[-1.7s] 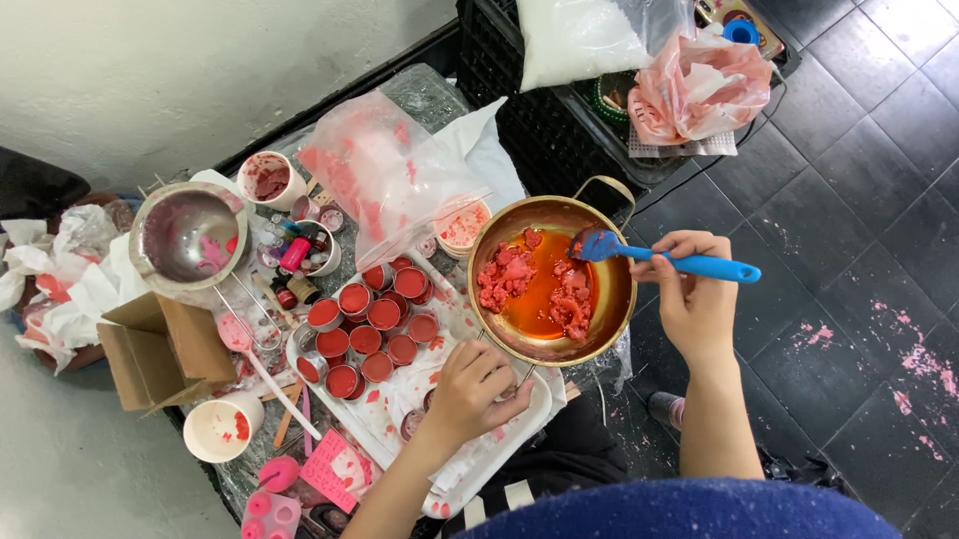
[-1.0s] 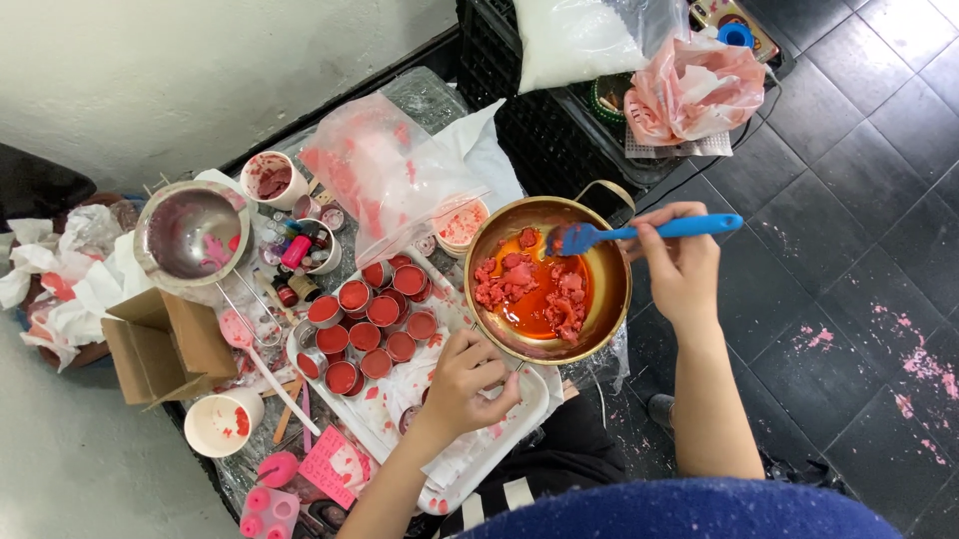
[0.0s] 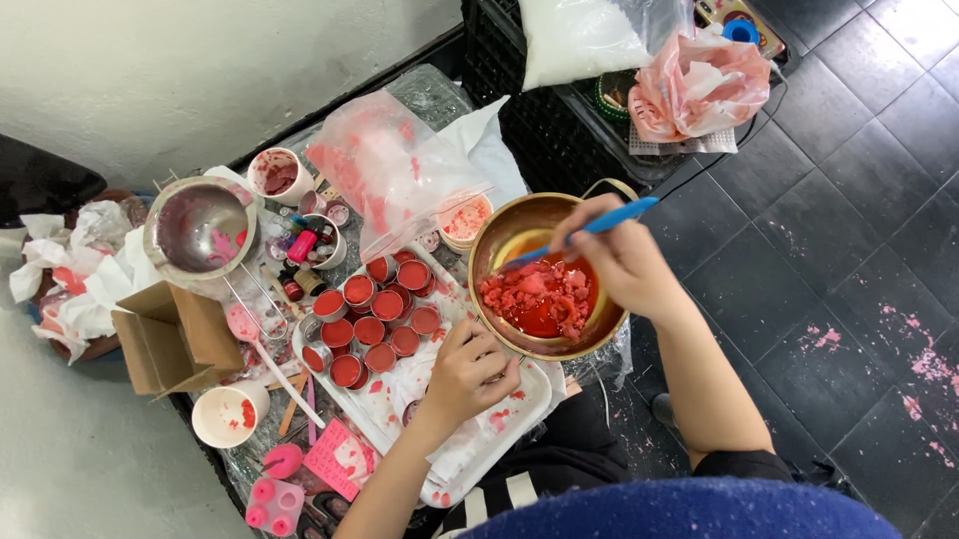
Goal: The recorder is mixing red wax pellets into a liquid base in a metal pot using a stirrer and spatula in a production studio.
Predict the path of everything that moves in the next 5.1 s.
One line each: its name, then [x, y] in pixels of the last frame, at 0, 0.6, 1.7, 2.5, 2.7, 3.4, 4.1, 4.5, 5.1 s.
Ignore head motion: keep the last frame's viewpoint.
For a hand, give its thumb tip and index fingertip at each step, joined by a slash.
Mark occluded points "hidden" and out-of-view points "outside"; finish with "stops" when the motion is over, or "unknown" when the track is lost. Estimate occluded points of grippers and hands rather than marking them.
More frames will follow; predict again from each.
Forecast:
blue silicone spatula: [577, 235] [534, 258] [585, 214] [560, 216] [571, 210] [563, 224] [578, 297] [584, 270] [587, 283]
right hand: [574, 243]/[567, 226] [534, 260]/[533, 255] [576, 207]/[593, 197] [548, 212]/[560, 194] [561, 204]/[581, 191] [555, 223]/[562, 209] [572, 289]/[571, 300] [584, 262]/[584, 260] [584, 279]/[585, 278]

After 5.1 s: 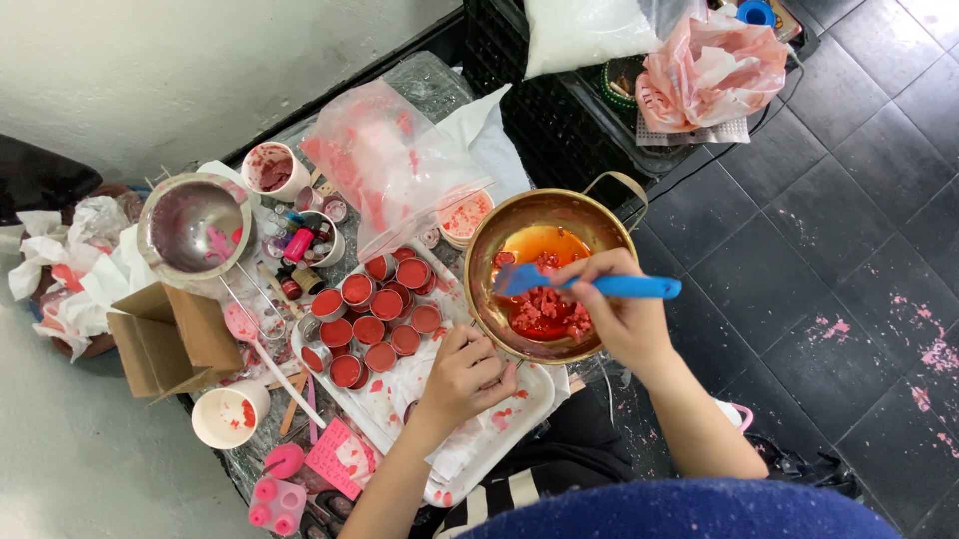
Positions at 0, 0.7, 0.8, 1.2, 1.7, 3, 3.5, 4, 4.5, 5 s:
blue silicone spatula: [586, 284] [661, 298] [662, 293] [658, 273] [678, 270] [665, 292] [647, 286] [640, 277] [663, 291] [655, 248]
left hand: [512, 367]/[489, 378] [522, 367]/[494, 360] [522, 363]/[492, 350] [513, 354]/[476, 305] [512, 354]/[477, 322] [515, 359]/[472, 337] stops
right hand: [582, 280]/[584, 280] [663, 279]/[656, 283] [659, 288]/[655, 287] [653, 267]/[652, 265] [662, 261]/[669, 252] [648, 284]/[645, 285] [661, 277]/[647, 279] [650, 258]/[637, 258] [656, 275]/[636, 294] [648, 244]/[661, 237]

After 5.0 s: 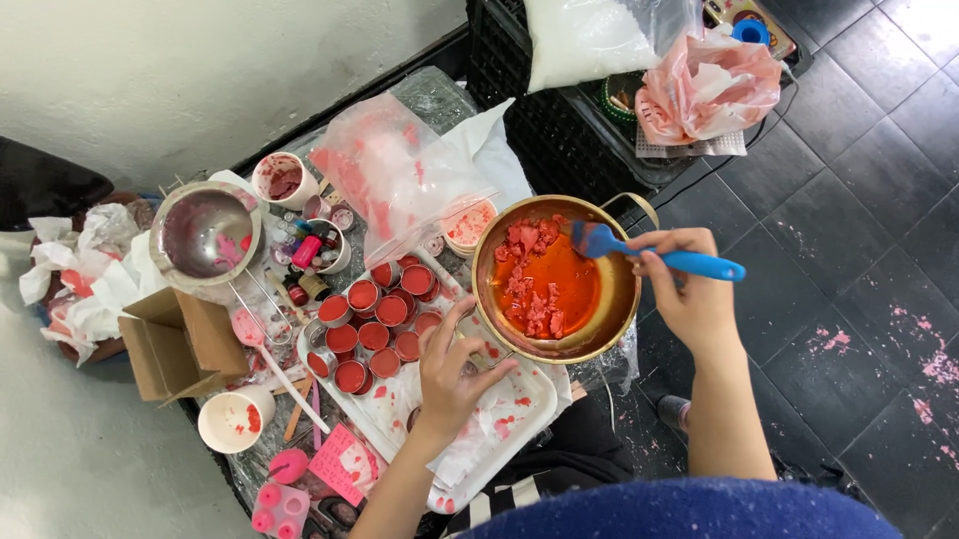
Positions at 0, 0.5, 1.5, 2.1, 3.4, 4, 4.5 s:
blue silicone spatula: [656, 256] [591, 239] [628, 215] [638, 220] [604, 244] [569, 296] [570, 269]
right hand: [649, 253]/[663, 245] [587, 239]/[594, 233] [622, 210]/[639, 202] [627, 211]/[641, 203] [605, 244]/[597, 241] [573, 292]/[568, 305] [572, 261]/[560, 282]

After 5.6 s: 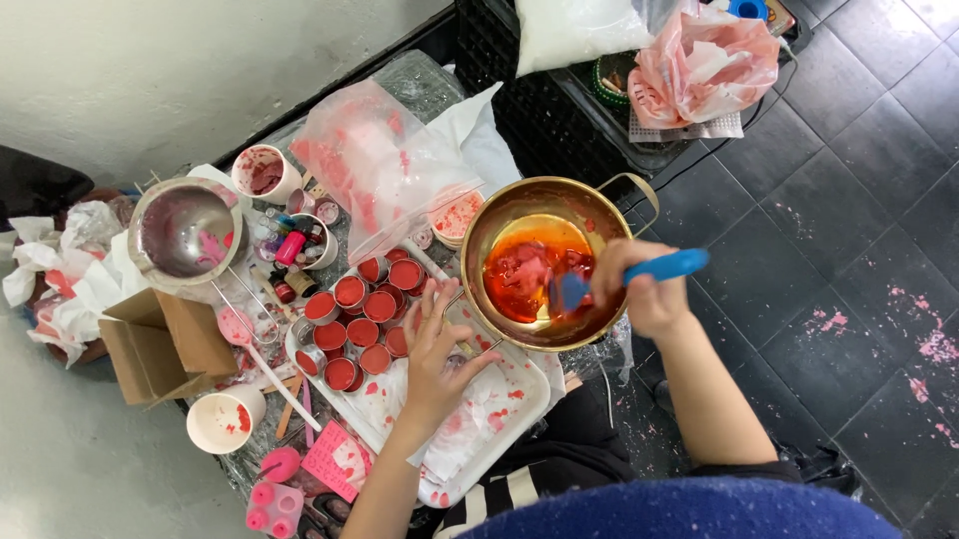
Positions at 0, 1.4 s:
blue silicone spatula: [626, 277] [659, 232]
right hand: [643, 277]/[616, 289] [645, 225]/[670, 210]

